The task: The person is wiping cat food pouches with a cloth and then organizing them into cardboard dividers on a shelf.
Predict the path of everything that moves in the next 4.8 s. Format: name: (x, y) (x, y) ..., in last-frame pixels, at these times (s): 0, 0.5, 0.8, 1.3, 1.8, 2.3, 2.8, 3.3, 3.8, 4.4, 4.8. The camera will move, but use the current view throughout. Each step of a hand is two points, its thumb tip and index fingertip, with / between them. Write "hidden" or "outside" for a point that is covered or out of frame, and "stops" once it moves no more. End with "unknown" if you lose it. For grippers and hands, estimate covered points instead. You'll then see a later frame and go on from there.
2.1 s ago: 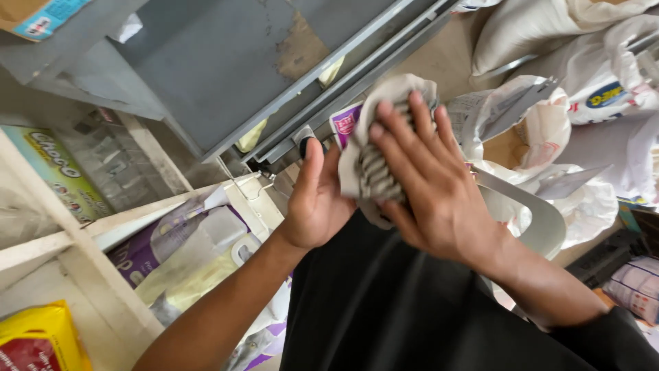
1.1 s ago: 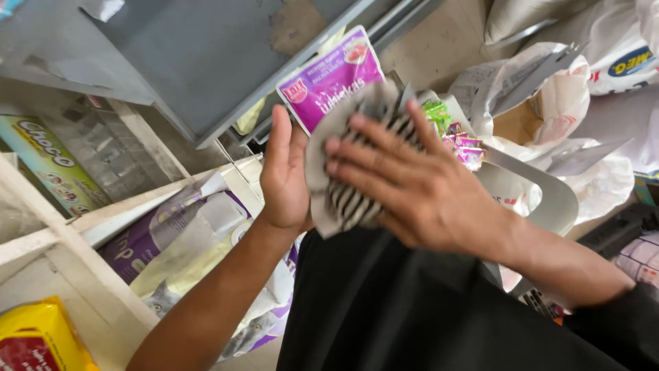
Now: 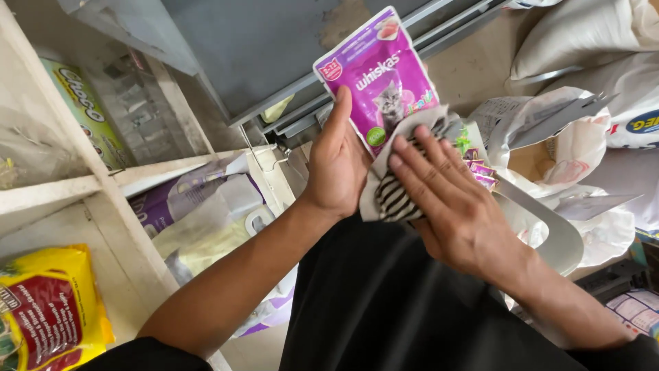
grey and black striped cloth: (407, 170) (415, 146) (420, 141) (466, 141) (419, 114) (426, 137) (486, 143) (436, 122) (409, 134) (436, 130) (406, 166)
purple Whiskas pouch: (379, 87) (373, 88) (370, 84) (400, 95) (409, 90) (418, 86) (419, 142) (399, 133) (399, 123) (399, 110) (413, 108)
left hand: (336, 86)/(390, 67) (337, 89)/(394, 73) (334, 85)/(385, 68) (339, 83)/(407, 67) (345, 99)/(423, 93) (354, 100)/(414, 64) (394, 103)/(432, 93) (347, 93)/(431, 98) (345, 93)/(432, 93) (362, 98)/(420, 84) (356, 100)/(419, 92)
right hand: (421, 201)/(405, 147) (421, 195)/(409, 136) (424, 189)/(409, 135) (456, 172)/(465, 123) (408, 164)/(416, 83) (399, 146)/(423, 88) (496, 139)/(483, 121) (416, 185)/(421, 109) (402, 185)/(400, 110) (428, 182)/(426, 111) (408, 213)/(397, 147)

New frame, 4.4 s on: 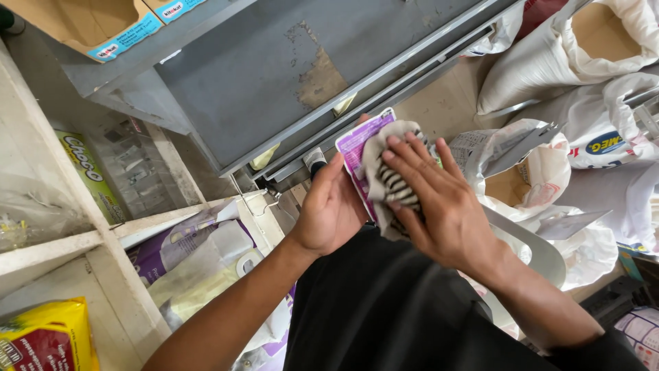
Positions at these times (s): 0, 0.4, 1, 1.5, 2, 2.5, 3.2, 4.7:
grey and black striped cloth: (396, 175) (376, 207) (372, 197) (386, 186) (403, 180) (395, 175) (390, 212) (388, 206)
purple Whiskas pouch: (366, 160) (377, 157) (387, 147) (373, 148) (370, 174) (376, 169) (385, 161) (378, 155)
left hand: (333, 153)/(381, 138) (328, 156)/(382, 143) (326, 159)/(388, 149) (323, 160)/(391, 145) (328, 167)/(390, 149) (337, 169)/(395, 157) (324, 160)/(392, 154) (326, 158)/(387, 148)
right hand: (397, 219)/(385, 161) (385, 247)/(365, 192) (375, 232)/(366, 171) (388, 227)/(387, 163) (395, 219)/(393, 158) (393, 222)/(383, 164) (398, 242)/(387, 184) (395, 248)/(382, 187)

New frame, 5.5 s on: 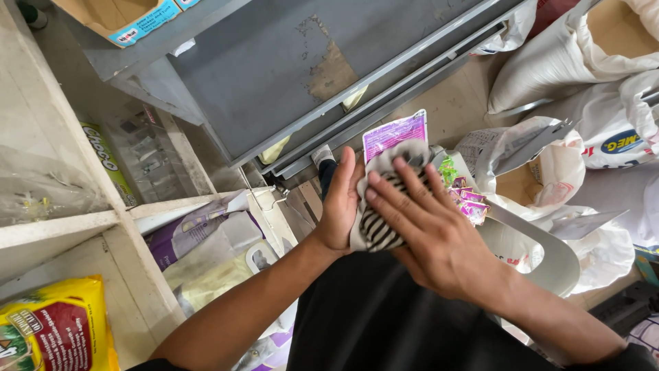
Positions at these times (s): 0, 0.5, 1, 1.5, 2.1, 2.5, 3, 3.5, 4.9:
grey and black striped cloth: (388, 199) (407, 177) (393, 204) (387, 207) (383, 208) (383, 202) (378, 210) (387, 197) (508, 217)
purple Whiskas pouch: (397, 144) (388, 149) (388, 143) (368, 139) (360, 140) (357, 139) (361, 138) (397, 147) (492, 154)
left hand: (341, 151)/(401, 143) (341, 150)/(401, 141) (340, 149)/(391, 139) (352, 146)/(380, 119) (327, 133)/(378, 112) (324, 136)/(374, 114) (327, 133)/(378, 115) (340, 151)/(408, 150) (495, 144)/(493, 104)
right hand: (395, 240)/(376, 185) (408, 228)/(400, 168) (399, 243)/(381, 190) (398, 246)/(374, 192) (400, 245)/(376, 192) (398, 243)/(373, 189) (394, 245)/(370, 191) (398, 230)/(379, 183) (516, 194)/(502, 175)

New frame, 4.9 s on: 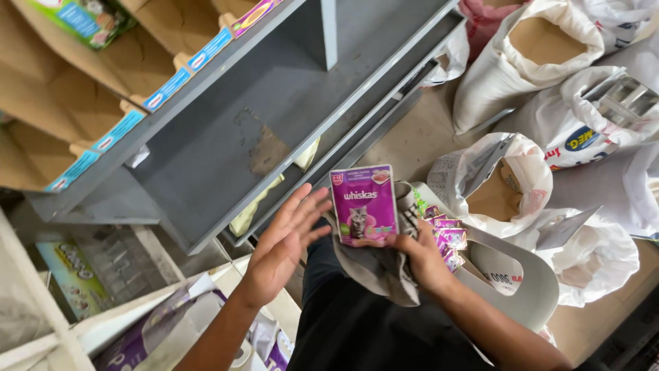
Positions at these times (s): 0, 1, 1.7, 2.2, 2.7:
grey and black striped cloth: (389, 263) (484, 56) outside outside outside
purple Whiskas pouch: (364, 205) outside outside outside outside
left hand: (285, 233)/(306, 183) outside outside unknown
right hand: (390, 240)/(380, 221) (474, 40)/(469, 34) outside outside outside

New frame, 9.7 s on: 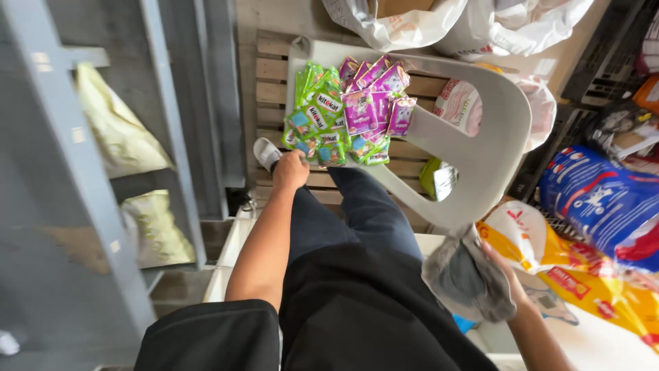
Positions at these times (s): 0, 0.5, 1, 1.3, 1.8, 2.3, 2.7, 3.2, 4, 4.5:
grey and black striped cloth: (468, 276) (460, 283) (437, 256) (403, 344) outside outside outside outside outside outside
green Kitekat pouch: (315, 114) (315, 114) (313, 157) (280, 234) outside outside outside outside outside hidden
left hand: (308, 161)/(305, 154) (295, 138)/(282, 116) (302, 197)/(300, 180) outside/(251, 344) outside outside outside outside outside outside
right hand: (490, 245)/(465, 244) (489, 248)/(466, 257) (449, 217)/(419, 227) (418, 309)/(364, 295) unknown

